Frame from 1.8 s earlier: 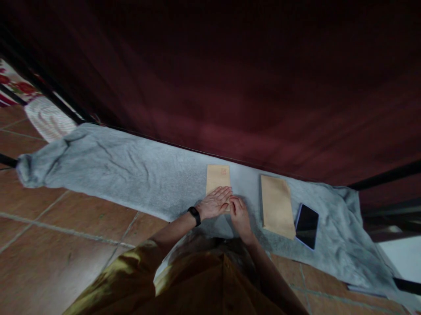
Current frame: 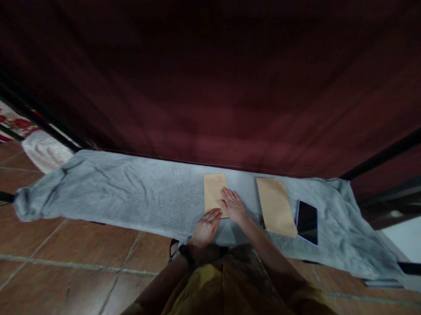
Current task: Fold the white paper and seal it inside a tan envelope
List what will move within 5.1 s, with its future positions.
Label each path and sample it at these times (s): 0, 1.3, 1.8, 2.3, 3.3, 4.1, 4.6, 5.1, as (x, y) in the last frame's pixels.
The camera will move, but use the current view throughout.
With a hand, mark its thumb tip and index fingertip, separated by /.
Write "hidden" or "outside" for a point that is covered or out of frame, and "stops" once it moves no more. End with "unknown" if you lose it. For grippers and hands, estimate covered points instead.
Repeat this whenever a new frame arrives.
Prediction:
tan envelope: (216, 197) (217, 196) (229, 186) (224, 196) stops
left hand: (218, 221)/(223, 215) (213, 213)/(208, 200) (222, 207)/(212, 195) (219, 213)/(217, 202) (231, 187)/(229, 178) (229, 211)/(233, 200) (225, 233)/(227, 217) (220, 229)/(218, 215)
right hand: (221, 201)/(221, 192) (219, 222)/(216, 210) (232, 204)/(225, 201) unknown

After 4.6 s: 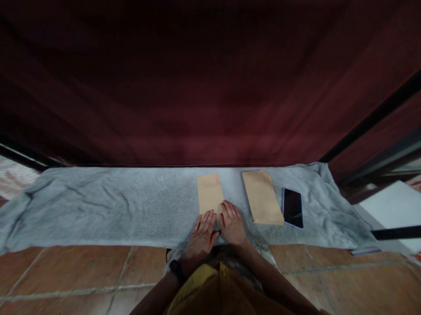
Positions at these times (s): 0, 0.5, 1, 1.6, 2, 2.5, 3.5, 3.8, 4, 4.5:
tan envelope: (210, 198) (211, 198) (211, 196) (211, 197) (218, 197) (221, 201) stops
left hand: (216, 233)/(216, 217) (210, 230)/(207, 216) unknown
right hand: (222, 216)/(220, 205) (219, 217)/(216, 206) (222, 215)/(224, 203) (223, 215)/(224, 203) (223, 214)/(221, 203) (219, 199)/(220, 190) (217, 219)/(214, 207) (216, 223)/(212, 211) (216, 224)/(213, 211) (228, 219)/(227, 206)

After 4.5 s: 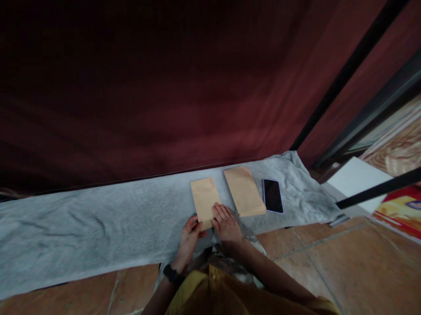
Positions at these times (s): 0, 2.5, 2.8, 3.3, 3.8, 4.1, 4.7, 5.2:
tan envelope: (207, 203) (241, 191) stops
smartphone in a lavender case: (273, 195) (271, 197) (272, 197) (272, 195) (203, 214) (202, 214) (202, 214) (201, 210)
left hand: (204, 222)/(201, 219) (201, 216)/(200, 212) (201, 216)/(201, 213) (208, 214)/(210, 214) (192, 211)/(198, 215) (194, 213)/(198, 216) (194, 213)/(198, 214) (191, 211)/(196, 211)
right hand: (214, 220)/(212, 208) (279, 194)/(277, 195) (281, 196)/(281, 196) (282, 196)/(282, 192) (211, 209)/(212, 208) (209, 206)/(207, 210) (208, 205)/(207, 210) (209, 215)/(207, 208)

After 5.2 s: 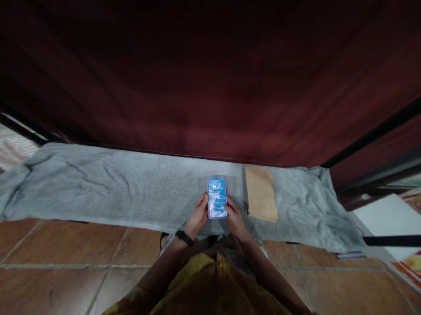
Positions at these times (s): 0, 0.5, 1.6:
right hand: (224, 205)/(222, 199) (217, 212)/(221, 197) (221, 208)/(222, 197)

